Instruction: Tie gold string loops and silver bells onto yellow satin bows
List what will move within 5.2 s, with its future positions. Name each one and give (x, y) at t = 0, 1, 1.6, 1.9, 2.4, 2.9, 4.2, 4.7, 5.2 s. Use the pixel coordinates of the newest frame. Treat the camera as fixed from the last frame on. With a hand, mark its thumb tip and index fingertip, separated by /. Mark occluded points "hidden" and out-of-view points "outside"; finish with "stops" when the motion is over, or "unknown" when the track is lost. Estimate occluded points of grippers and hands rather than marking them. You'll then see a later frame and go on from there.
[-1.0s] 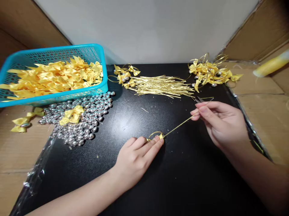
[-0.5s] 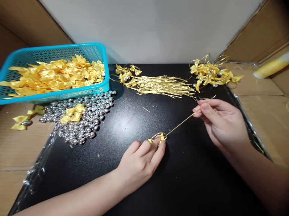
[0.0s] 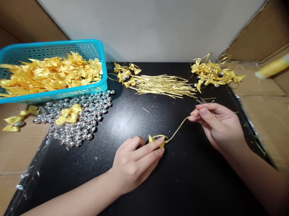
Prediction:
yellow satin bow with gold string and silver bell: (157, 142) (157, 144) (150, 156) (149, 158) (156, 150) (156, 150) (151, 152) (149, 153) (147, 151)
pink thread snips: (204, 103) (204, 103) (204, 103) (204, 103) (204, 103) (204, 103) (204, 103) (204, 103) (209, 108)
left hand: (158, 156)/(163, 151) (166, 187)/(179, 180) (126, 133)/(132, 155) (130, 131)/(135, 150) (139, 128)/(142, 142) (142, 130)/(138, 150) (131, 121)/(130, 135) (130, 120)/(131, 135) (141, 139)/(150, 126)
right hand: (200, 110)/(198, 109) (176, 151)/(173, 141) (161, 150)/(164, 153) (157, 179)/(156, 177) (156, 153)/(158, 160) (159, 150)/(160, 160) (161, 153)/(159, 157) (193, 111)/(197, 105) (202, 106)/(205, 106)

